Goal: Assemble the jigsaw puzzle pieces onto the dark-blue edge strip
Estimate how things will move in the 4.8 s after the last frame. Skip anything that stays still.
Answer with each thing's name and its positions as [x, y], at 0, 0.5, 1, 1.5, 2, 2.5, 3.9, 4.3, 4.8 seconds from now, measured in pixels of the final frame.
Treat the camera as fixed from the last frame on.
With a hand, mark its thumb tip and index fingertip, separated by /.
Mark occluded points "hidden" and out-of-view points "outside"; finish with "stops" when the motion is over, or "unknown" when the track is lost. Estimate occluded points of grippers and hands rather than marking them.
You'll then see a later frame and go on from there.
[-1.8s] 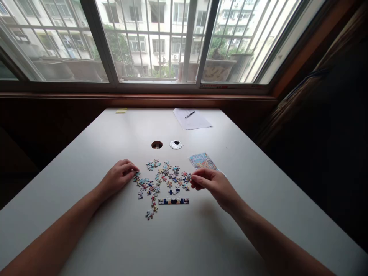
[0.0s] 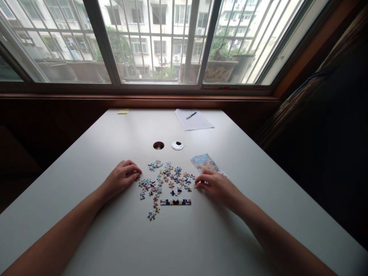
left hand: [139, 174]/[141, 174] [139, 173]/[141, 174] [139, 173]/[141, 174] [139, 172]/[141, 172] [139, 172]/[141, 172] [138, 172]/[141, 171] [141, 179]/[142, 177] [143, 185]/[145, 181] [142, 184]/[144, 180]
right hand: [199, 184]/[196, 186] [199, 186]/[199, 186] [204, 194]/[200, 198] [206, 212]/[203, 215] [201, 210]/[205, 218] [200, 209]/[206, 218] stops

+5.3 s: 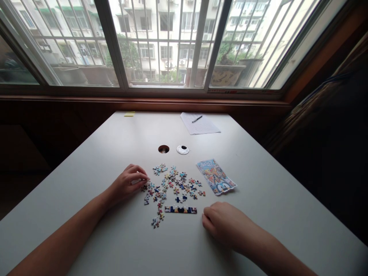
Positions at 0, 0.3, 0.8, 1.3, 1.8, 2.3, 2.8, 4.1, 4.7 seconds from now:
right hand: [206, 216]/[213, 227] [205, 215]/[212, 226] [205, 215]/[212, 226] [205, 215]/[211, 226] [205, 214]/[212, 226] [206, 215]/[212, 226] [205, 214]/[212, 225] [205, 206]/[214, 218] [174, 185]/[168, 177]

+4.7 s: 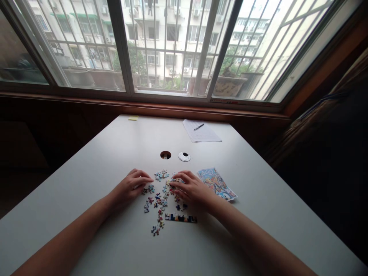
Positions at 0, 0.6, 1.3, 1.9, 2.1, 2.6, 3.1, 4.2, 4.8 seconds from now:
left hand: [145, 183]/[155, 182] [135, 173]/[141, 166] [135, 174]/[141, 169] [136, 175]/[143, 172] [139, 176]/[147, 175] [155, 195]/[165, 188] [155, 193]/[164, 188] stops
right hand: [176, 192]/[169, 184] [177, 192]/[169, 184] [180, 189]/[172, 183] [177, 191]/[169, 184] [177, 193]/[169, 187] [177, 197]/[168, 190] [189, 177]/[181, 174] [189, 181]/[184, 179] [186, 184]/[185, 182]

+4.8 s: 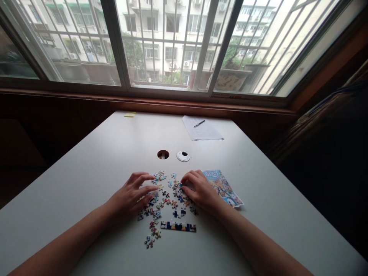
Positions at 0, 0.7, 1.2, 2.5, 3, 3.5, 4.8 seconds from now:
dark multicolored puzzle piece: [182, 184] [185, 177] stops
left hand: [149, 195]/[158, 190] [150, 195]/[159, 190] [149, 195]/[159, 190] [133, 176]/[136, 177] [129, 182]/[127, 183] [124, 190]/[124, 188] [125, 189]/[126, 189]
right hand: [184, 187]/[183, 185] [189, 176]/[187, 175] [191, 177]/[187, 175] [208, 166]/[201, 165] [209, 170]/[202, 170] [211, 167]/[203, 166] [185, 201]/[181, 199]

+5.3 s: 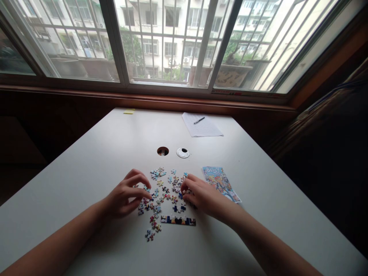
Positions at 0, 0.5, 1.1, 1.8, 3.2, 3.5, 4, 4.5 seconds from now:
dark-blue puzzle piece: [181, 195] [175, 201] [170, 206] [169, 207] [168, 212] stops
left hand: [141, 195]/[151, 200] [151, 223]/[166, 223] [151, 224]/[166, 224] [150, 223]/[166, 224] [151, 221]/[168, 219] [153, 223]/[169, 219] [152, 224]/[167, 220] [150, 219]/[164, 216]
right hand: [187, 196]/[183, 193] [179, 199]/[177, 198] [175, 207]/[172, 206] [173, 207]/[173, 208] [174, 210]/[174, 212] [182, 209]/[184, 212] [194, 228]/[201, 226] [199, 264]/[202, 249]

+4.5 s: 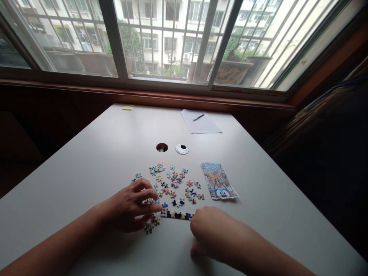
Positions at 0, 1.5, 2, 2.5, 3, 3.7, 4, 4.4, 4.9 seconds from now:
dark-blue puzzle edge strip: [178, 215] [178, 215] [179, 217] [177, 217] [174, 223] [171, 223] [171, 224] [180, 225] [182, 222]
left hand: [149, 213]/[163, 210] [147, 194]/[155, 198] [147, 215]/[159, 218] [149, 210]/[162, 210] [149, 207]/[162, 207] stops
right hand: [196, 255]/[200, 242] [200, 241]/[207, 241] [203, 233]/[192, 220] [201, 243]/[189, 227] [197, 264]/[182, 239] [192, 272]/[178, 241] [191, 269]/[178, 242] [201, 243]/[191, 239] [204, 236]/[194, 232]

